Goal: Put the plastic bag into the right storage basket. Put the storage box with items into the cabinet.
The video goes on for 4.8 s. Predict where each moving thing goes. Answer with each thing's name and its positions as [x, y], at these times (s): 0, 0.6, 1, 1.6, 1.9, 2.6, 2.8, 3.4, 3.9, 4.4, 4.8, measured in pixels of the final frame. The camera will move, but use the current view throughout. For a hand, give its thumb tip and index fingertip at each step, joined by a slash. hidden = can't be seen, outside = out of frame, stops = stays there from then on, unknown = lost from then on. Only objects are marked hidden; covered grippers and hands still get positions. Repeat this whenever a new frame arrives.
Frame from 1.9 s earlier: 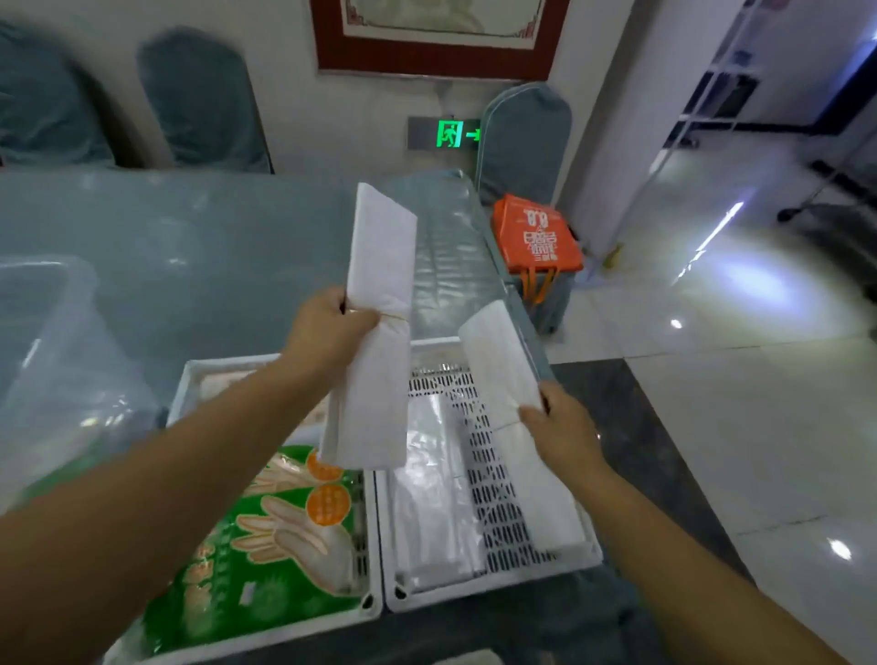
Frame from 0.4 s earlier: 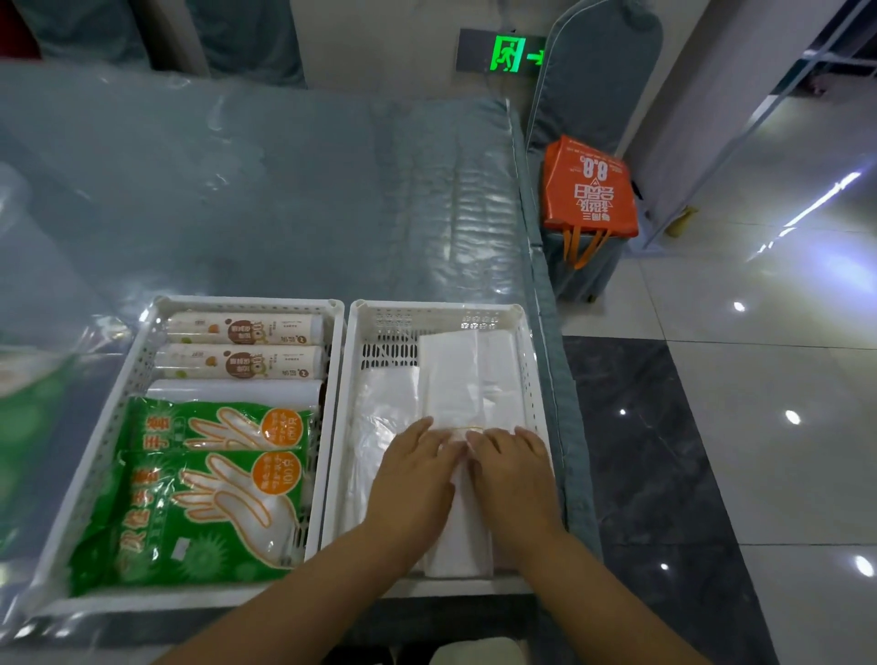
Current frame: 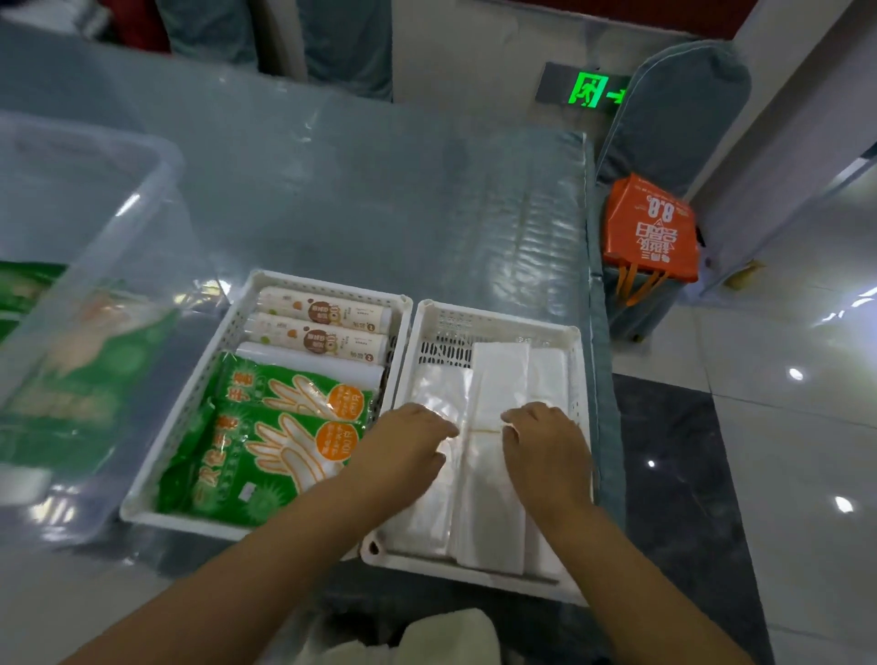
clear plastic storage box with items: [75, 329] [75, 329] [227, 347] [240, 309] [275, 268] [711, 638] outside outside outside outside outside
left hand: [446, 443]/[463, 414] outside outside outside outside unknown
right hand: [515, 437]/[507, 425] [118, 318]/[119, 320] outside/[43, 253] outside outside unknown

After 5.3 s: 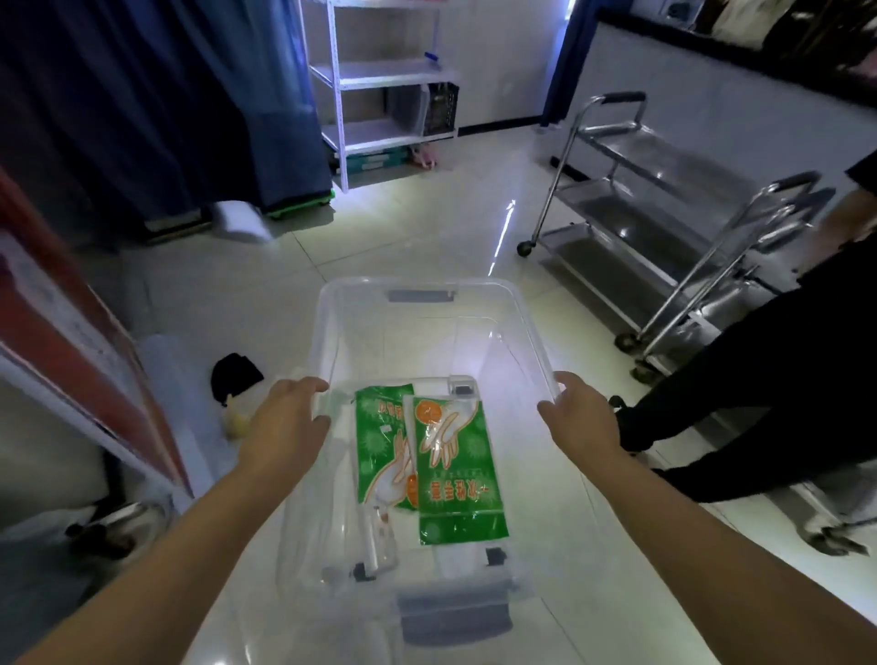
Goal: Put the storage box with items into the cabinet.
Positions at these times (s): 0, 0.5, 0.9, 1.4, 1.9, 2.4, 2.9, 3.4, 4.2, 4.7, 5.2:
clear plastic storage box with items: [428, 452] [419, 220] [433, 152] [416, 99] [411, 66] [408, 67] [389, 87] [381, 100] [376, 98] stops
left hand: [321, 417]/[318, 383] [348, 208]/[350, 193] [378, 147]/[378, 137] [372, 100]/[369, 91] [378, 70]/[376, 62] [379, 75]/[375, 71] [364, 95]/[361, 93] [357, 105]/[353, 101] [368, 114]/[371, 112] [360, 107]/[360, 104] [359, 106]/[359, 102]
right hand: [547, 403]/[551, 380] [485, 221]/[492, 210] [480, 157]/[481, 151] [452, 102]/[454, 100] [444, 72]/[445, 73] [431, 69]/[432, 70] [410, 91]/[411, 90] [398, 104]/[400, 103] [401, 110]/[404, 113] [388, 101]/[390, 102] [387, 102]/[390, 103]

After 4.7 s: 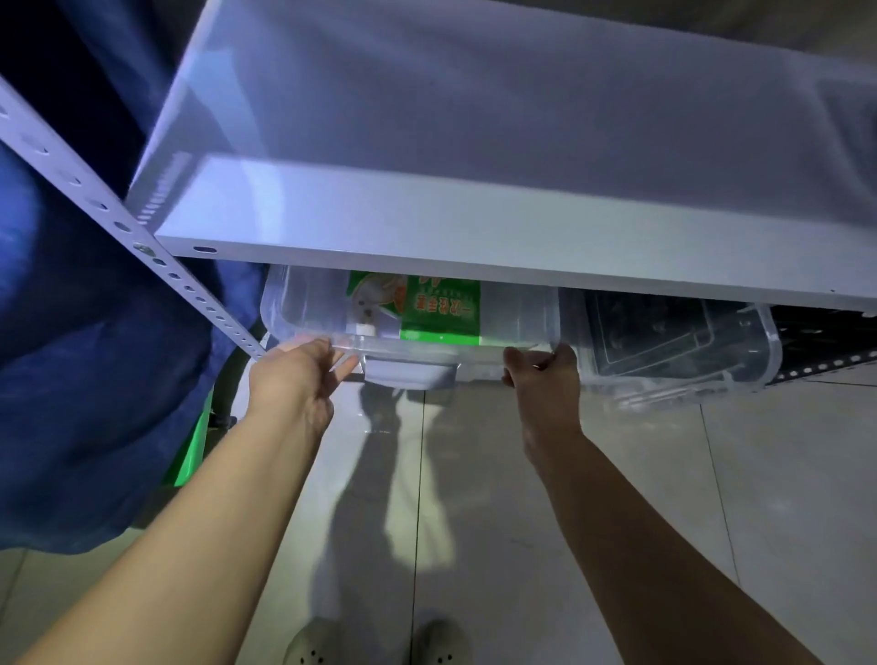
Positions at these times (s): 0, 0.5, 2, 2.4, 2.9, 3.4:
clear plastic box lid: [669, 340] [669, 340] [536, 367] [469, 336] [423, 307] [417, 300]
left hand: [328, 346]/[326, 335] [334, 325]/[333, 322] [505, 362]/[515, 346] [357, 339]/[351, 307] [306, 288]/[292, 269] [293, 280]/[285, 265]
right hand: [509, 352]/[529, 344] [513, 341]/[530, 338] [623, 456]/[615, 465] [561, 379]/[606, 394] [490, 326]/[555, 338] [470, 301]/[537, 303]

